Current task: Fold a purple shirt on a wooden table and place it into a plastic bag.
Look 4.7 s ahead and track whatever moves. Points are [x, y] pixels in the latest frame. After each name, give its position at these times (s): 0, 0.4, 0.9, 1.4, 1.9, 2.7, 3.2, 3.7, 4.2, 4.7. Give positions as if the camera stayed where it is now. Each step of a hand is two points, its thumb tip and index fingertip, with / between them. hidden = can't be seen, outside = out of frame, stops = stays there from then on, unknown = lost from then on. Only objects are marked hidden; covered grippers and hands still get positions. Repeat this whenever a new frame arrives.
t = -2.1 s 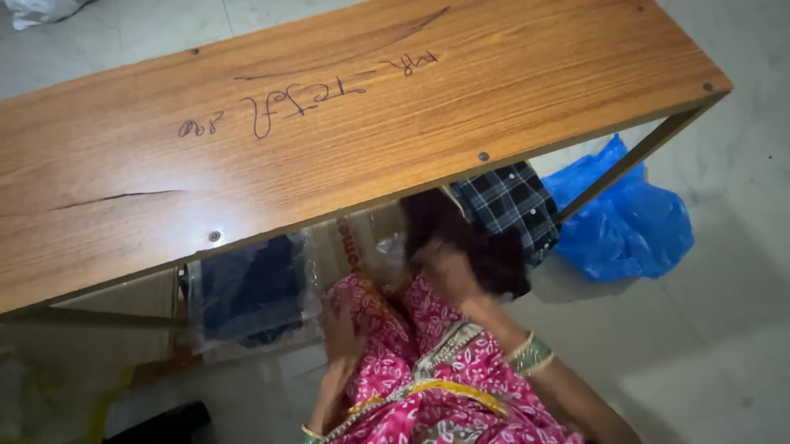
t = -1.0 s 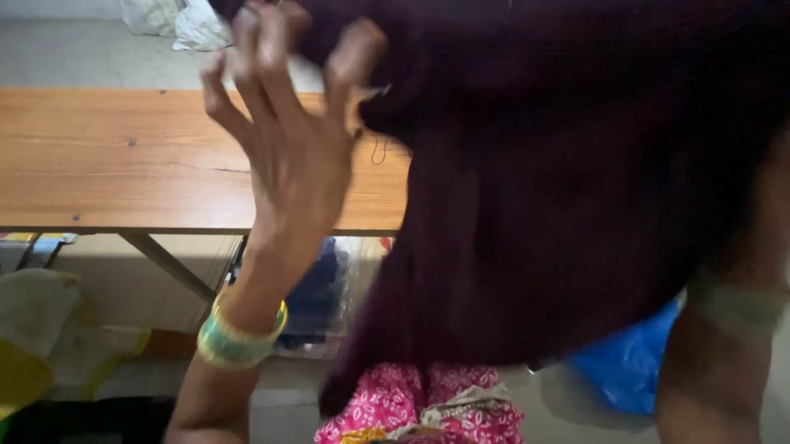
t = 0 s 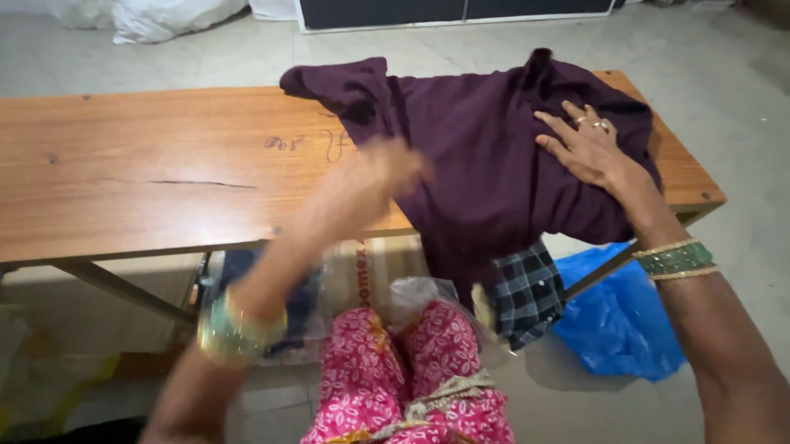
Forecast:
purple shirt: [494, 158] [492, 180] [421, 178] [430, 170] [397, 168] [380, 170] [381, 178] [418, 170] [407, 169] [401, 173]
left hand: [392, 189]/[433, 175] [329, 163]/[348, 137] [383, 364]/[400, 348] unknown
right hand: [540, 141]/[538, 114] [552, 155]/[568, 134] [517, 109]/[514, 86] [517, 126]/[524, 91] [560, 145]/[577, 116] [555, 184]/[578, 154] [515, 132]/[527, 100] [529, 71]/[550, 62] [537, 63]/[540, 61] [568, 70]/[602, 70]

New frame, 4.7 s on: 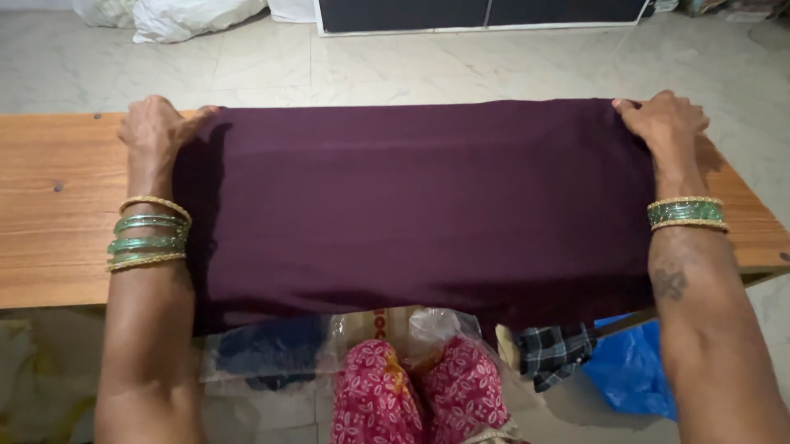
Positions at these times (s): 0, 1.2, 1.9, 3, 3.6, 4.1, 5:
purple shirt: [420, 210] [434, 204] stops
left hand: [210, 115]/[174, 136] [288, 111]/[265, 86] [196, 94]/[192, 102] [220, 82]/[199, 99] [386, 166]/[395, 128] [330, 158]/[330, 121] [379, 297]/[392, 240]
right hand: [616, 103]/[655, 106] [542, 101]/[550, 80] [624, 90]/[651, 109] [615, 81]/[640, 92] [432, 173]/[411, 138] [472, 144]/[466, 110] [455, 263]/[462, 210]

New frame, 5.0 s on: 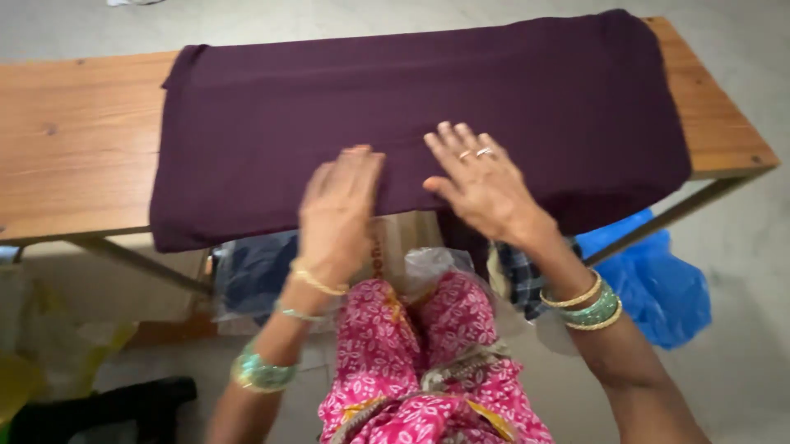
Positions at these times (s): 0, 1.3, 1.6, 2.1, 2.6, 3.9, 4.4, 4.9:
purple shirt: [420, 126] [439, 148] [431, 164] [424, 138] [413, 121] [421, 131] [418, 127] [397, 133]
left hand: [366, 213]/[375, 155] [170, 243]/[183, 236] [153, 270]/[163, 266] [148, 142]/[147, 150] [177, 135]/[166, 139] [191, 124]/[174, 122] [190, 127]/[176, 125] [120, 177]/[113, 165]
right hand: [436, 180]/[443, 132] [684, 300]/[692, 260] [705, 338]/[705, 296] [754, 114]/[718, 106] [643, 91]/[672, 41] [687, 141]/[665, 110] [646, 124]/[678, 121] [682, 98]/[708, 85]

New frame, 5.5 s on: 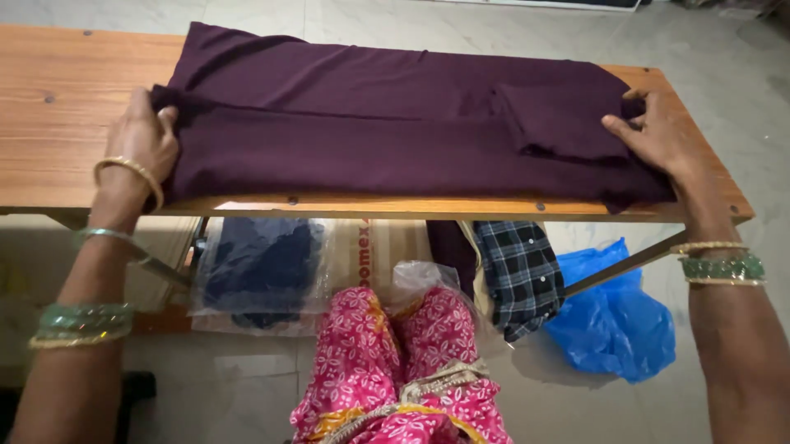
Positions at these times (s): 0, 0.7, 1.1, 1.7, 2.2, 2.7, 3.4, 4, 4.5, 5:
purple shirt: [401, 127] [404, 139] [402, 142] [404, 141] [406, 143] [405, 145] [417, 151] [421, 154] [428, 164] [431, 161]
left hand: [171, 110]/[151, 113] [173, 122]/[147, 119] [172, 119]/[147, 125] [170, 119]/[150, 123] [170, 122]/[149, 129] [170, 125]/[148, 134] [190, 160]/[169, 153] [247, 74]/[238, 50] [220, 65]/[213, 54] [223, 30]/[215, 30]
right hand: [610, 116]/[641, 90] [604, 149]/[638, 127] [573, 165]/[568, 145] [639, 162]/[629, 163] [622, 123]/[637, 112] [603, 132]/[636, 114] [619, 132]/[654, 114] [548, 14]/[558, 1] [556, 56]/[577, 66] [556, 58]/[575, 73]

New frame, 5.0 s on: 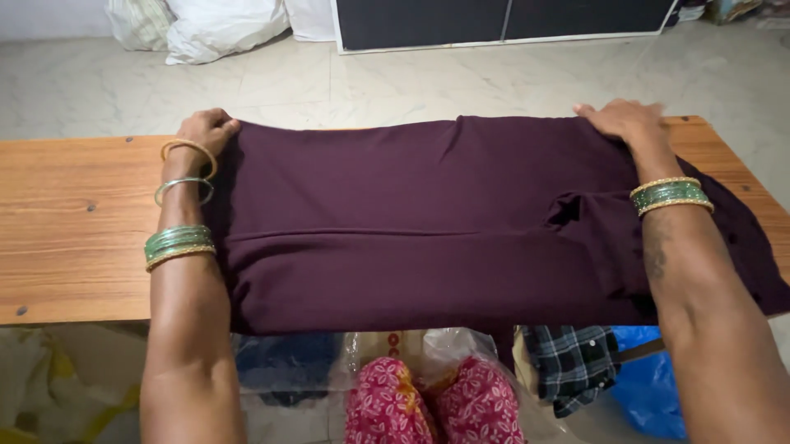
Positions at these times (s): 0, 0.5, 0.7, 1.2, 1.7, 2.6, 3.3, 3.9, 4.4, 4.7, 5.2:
purple shirt: [454, 228] [452, 223] [460, 221] [453, 224] [444, 218] [443, 222] [450, 263] [446, 264] [435, 218] [432, 235] [425, 228]
left hand: [237, 122]/[231, 122] [248, 130]/[236, 124] [260, 123]/[245, 120] [253, 137]/[231, 122] [221, 122]/[208, 128] [204, 109]/[215, 130] [166, 187]/[183, 198] [270, 225]/[250, 193] [300, 207]/[283, 170] [292, 213]/[276, 176] [480, 129]/[463, 126]
right hand: [581, 109]/[604, 120] [616, 100]/[618, 99] [613, 109]/[600, 99] [617, 97]/[616, 97] [636, 70]/[630, 55] [659, 70]/[644, 65] [721, 193]/[708, 187] [640, 209]/[627, 189] [560, 198]/[552, 166] [578, 176]/[573, 168] [543, 141]/[548, 131]

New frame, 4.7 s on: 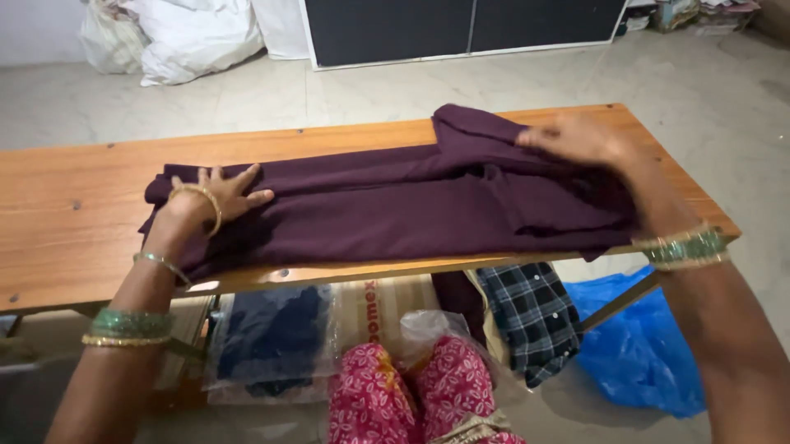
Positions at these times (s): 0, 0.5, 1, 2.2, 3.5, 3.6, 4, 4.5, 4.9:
purple shirt: [401, 203] [397, 202] [376, 202] [370, 206] [375, 202] [376, 201] [368, 199] [364, 192] [368, 191]
left hand: [273, 189]/[258, 160] [437, 108]/[424, 109] [458, 119]/[455, 87] [481, 147]/[483, 127] [509, 189]/[523, 143] [508, 201]/[521, 156] [500, 184]/[508, 152] [513, 186]/[540, 165] [529, 193]/[530, 160]
right hand: [523, 142]/[520, 138] [495, 118]/[500, 110] [551, 40]/[557, 28] [599, 146]/[588, 106] [584, 138]/[599, 121] [594, 126]/[600, 113] [575, 187]/[560, 150] [586, 159]/[568, 134] [617, 139]/[604, 128]

